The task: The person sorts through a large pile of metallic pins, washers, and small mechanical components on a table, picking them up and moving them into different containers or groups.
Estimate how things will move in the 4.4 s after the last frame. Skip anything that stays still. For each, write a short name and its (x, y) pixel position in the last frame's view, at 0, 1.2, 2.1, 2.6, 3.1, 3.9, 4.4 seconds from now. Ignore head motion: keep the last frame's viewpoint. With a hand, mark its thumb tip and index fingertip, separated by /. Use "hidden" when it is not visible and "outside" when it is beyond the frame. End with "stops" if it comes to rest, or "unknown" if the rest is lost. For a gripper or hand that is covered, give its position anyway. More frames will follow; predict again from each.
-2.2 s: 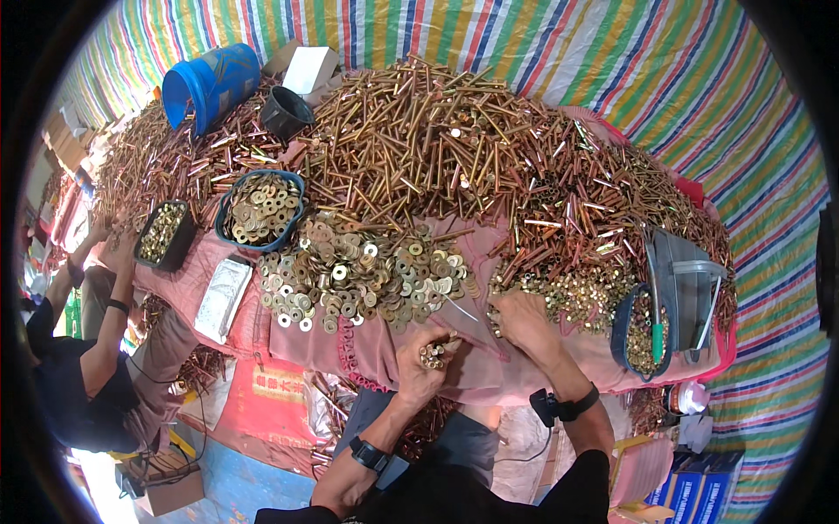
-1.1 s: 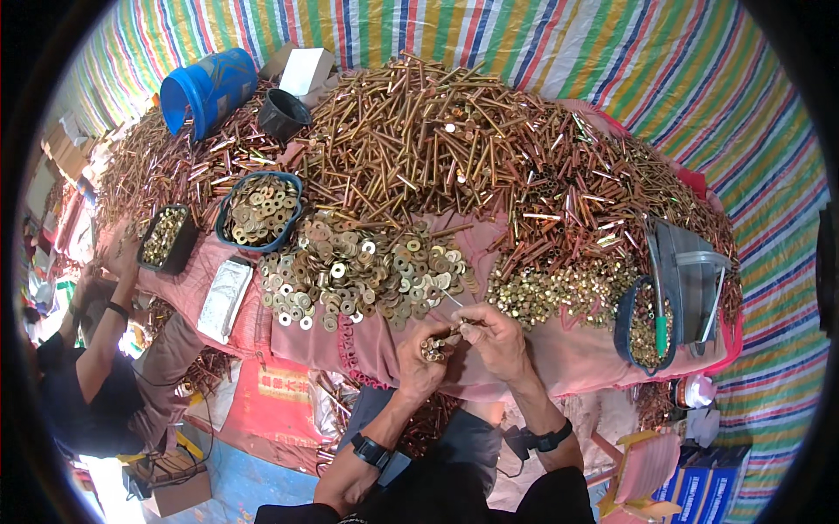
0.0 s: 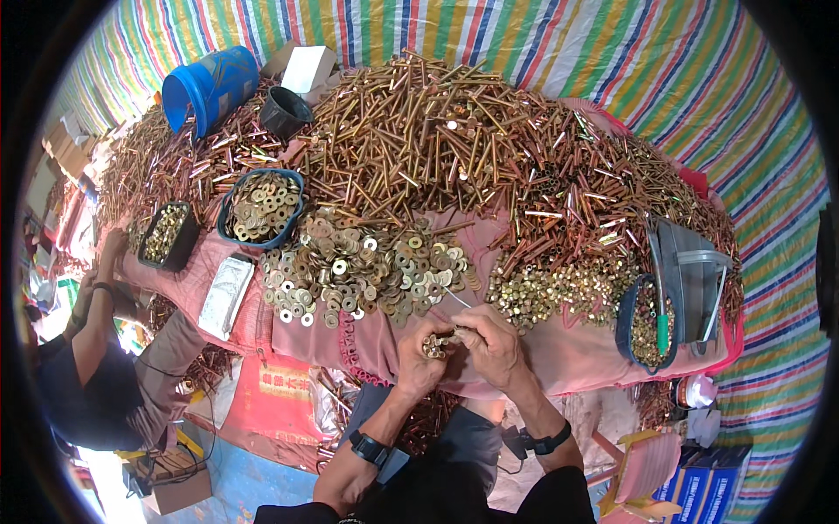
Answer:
bunch of metal bolts: (434, 346) (432, 348) (414, 341) (432, 344) (431, 350) (432, 349) (433, 344)
sleeved anchor bolt: (452, 339) (455, 340) (463, 394) hidden hidden hidden hidden
flat metal washer: hidden hidden hidden hidden (452, 253) (452, 335) (446, 336)
right hand: (458, 332)/(460, 317) (454, 348)/(460, 329) (456, 378)/(456, 372) (464, 275)/(468, 266) (446, 266)/(450, 257) (463, 325)/(461, 321) (511, 271)/(504, 265)

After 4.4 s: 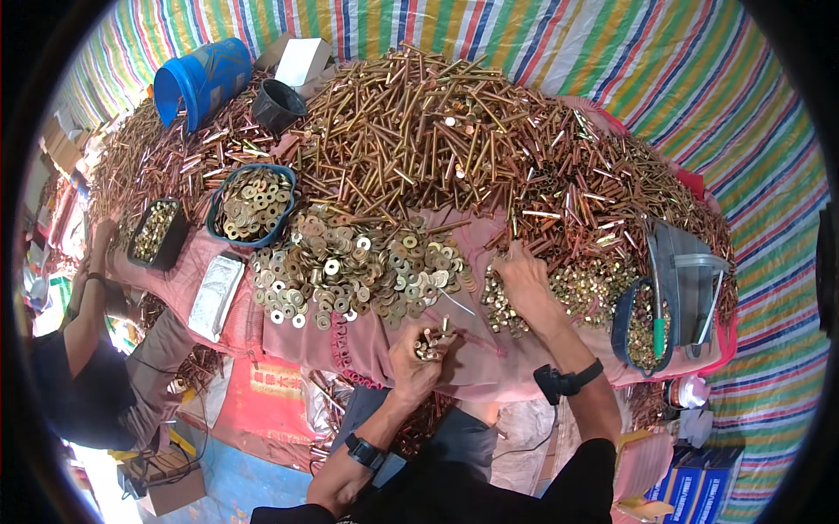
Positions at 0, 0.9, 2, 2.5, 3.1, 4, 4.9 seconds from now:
bunch of metal bolts: (427, 346) (428, 351) (430, 349) (434, 349) (403, 339) (422, 346) (430, 344)
sleeved anchor bolt: (444, 327) (457, 320) (459, 313) (458, 323) (451, 340) hidden hidden
left hand: (443, 341)/(436, 326) (442, 345)/(441, 329) (447, 345)/(440, 331) (448, 348)/(444, 332) (432, 327)/(419, 335) (446, 342)/(441, 329) (445, 346)/(447, 326)
right hand: (507, 272)/(500, 266) (474, 307)/(484, 286) (460, 319)/(485, 272) (461, 326)/(475, 283) (465, 328)/(481, 290) (460, 342)/(461, 313) (486, 305)/(487, 292)

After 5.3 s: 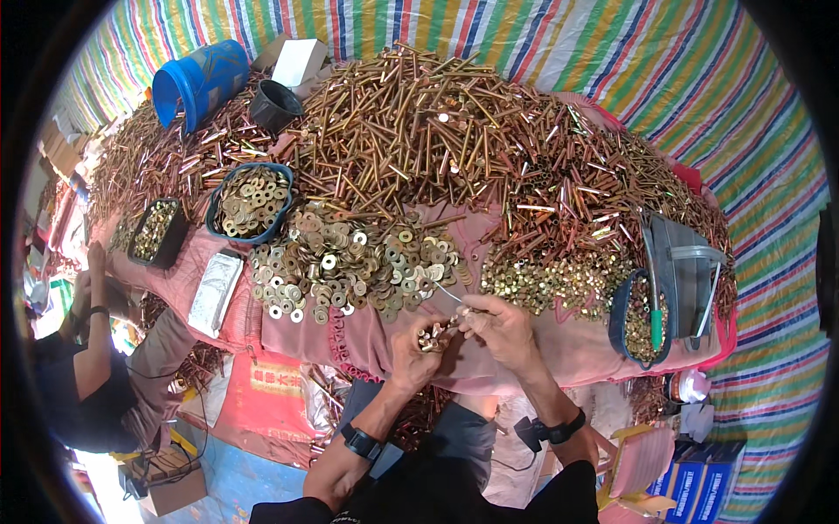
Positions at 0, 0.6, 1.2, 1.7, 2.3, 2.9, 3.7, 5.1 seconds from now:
bunch of metal bolts: (430, 339) (428, 339) (425, 340) (423, 343) (406, 328) (419, 342) (422, 347) (426, 352)
flat metal washer: hidden hidden hidden hidden hidden (453, 286) (441, 334) hidden
left hand: (442, 340)/(445, 321) (443, 338)/(445, 328) (444, 337)/(442, 332) (439, 341)/(440, 335) (432, 320)/(422, 311) (437, 338)/(430, 326) (440, 341)/(431, 335) (444, 344)/(436, 325)
right hand: (469, 316)/(463, 303) (448, 334)/(459, 317) (443, 340)/(457, 318) (442, 344)/(462, 330) (446, 328)/(449, 329) (450, 288)/(449, 295) (459, 311)/(464, 311) (440, 331)/(441, 314)

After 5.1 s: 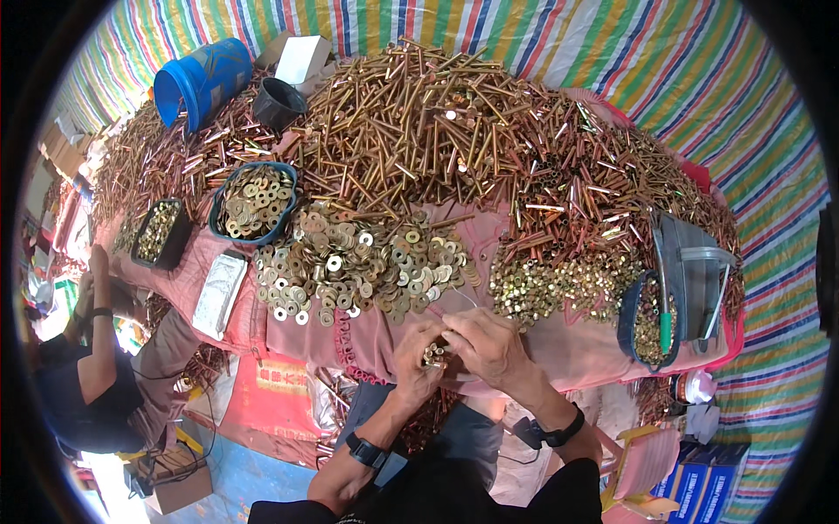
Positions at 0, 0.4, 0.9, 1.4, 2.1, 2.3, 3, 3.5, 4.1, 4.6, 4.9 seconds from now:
right hand: (448, 334)/(448, 318) (488, 267)/(490, 258) (471, 307)/(466, 299) (459, 332)/(452, 314) (457, 334)/(459, 321) (462, 331)/(465, 319) (449, 338)/(459, 327) (453, 340)/(462, 325) (455, 343)/(455, 330) (448, 352)/(460, 335) (447, 350)/(462, 331)

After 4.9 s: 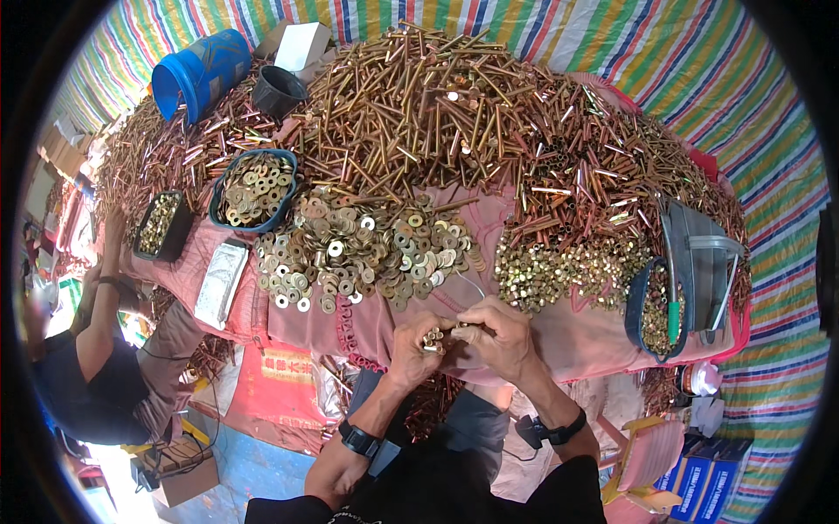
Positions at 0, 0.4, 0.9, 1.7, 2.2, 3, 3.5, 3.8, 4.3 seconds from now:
bunch of metal bolts: (431, 338) (430, 337) (431, 339) (408, 310) (430, 337) (419, 335) (413, 327) (421, 329) (427, 325)
sleeved anchor bolt: (454, 329) (451, 331) (456, 330) (458, 362) hidden hidden hidden hidden hidden
left hand: (447, 339)/(449, 328) (448, 339)/(452, 326) (441, 343)/(448, 327) (439, 305)/(434, 297) (440, 328)/(444, 299) (442, 323)/(440, 301) (438, 317)/(439, 304) (440, 316)/(446, 315) (443, 321)/(437, 302)
right hand: (450, 337)/(466, 318) (449, 337)/(465, 322) (449, 343)/(464, 318) (459, 339)/(460, 340) (466, 211)/(466, 199) (440, 315)/(438, 308) (463, 211)/(461, 203) (470, 202)/(468, 203) (478, 294)/(491, 300)

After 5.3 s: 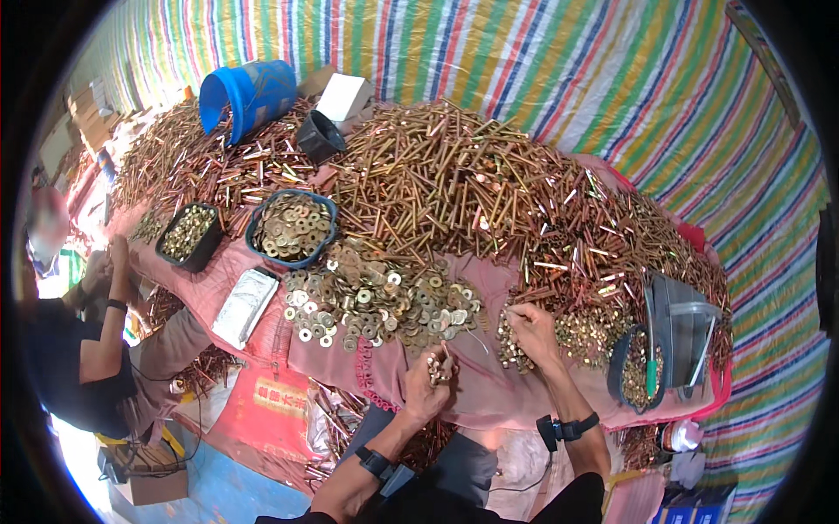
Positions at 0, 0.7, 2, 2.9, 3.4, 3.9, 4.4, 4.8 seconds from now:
left hand: (451, 364)/(449, 353) (444, 374)/(452, 349) (449, 378)/(455, 358) (446, 382)/(455, 358) (450, 379)/(454, 353) (454, 370)/(450, 359) (455, 371)/(450, 360) (447, 378)/(455, 356)
right hand: (509, 318)/(506, 316) (488, 307)/(490, 305) (510, 326)/(512, 315) (480, 347)/(497, 320) (467, 356)/(475, 340) (510, 318)/(516, 316) (504, 319)/(510, 316) (480, 352)/(474, 340)

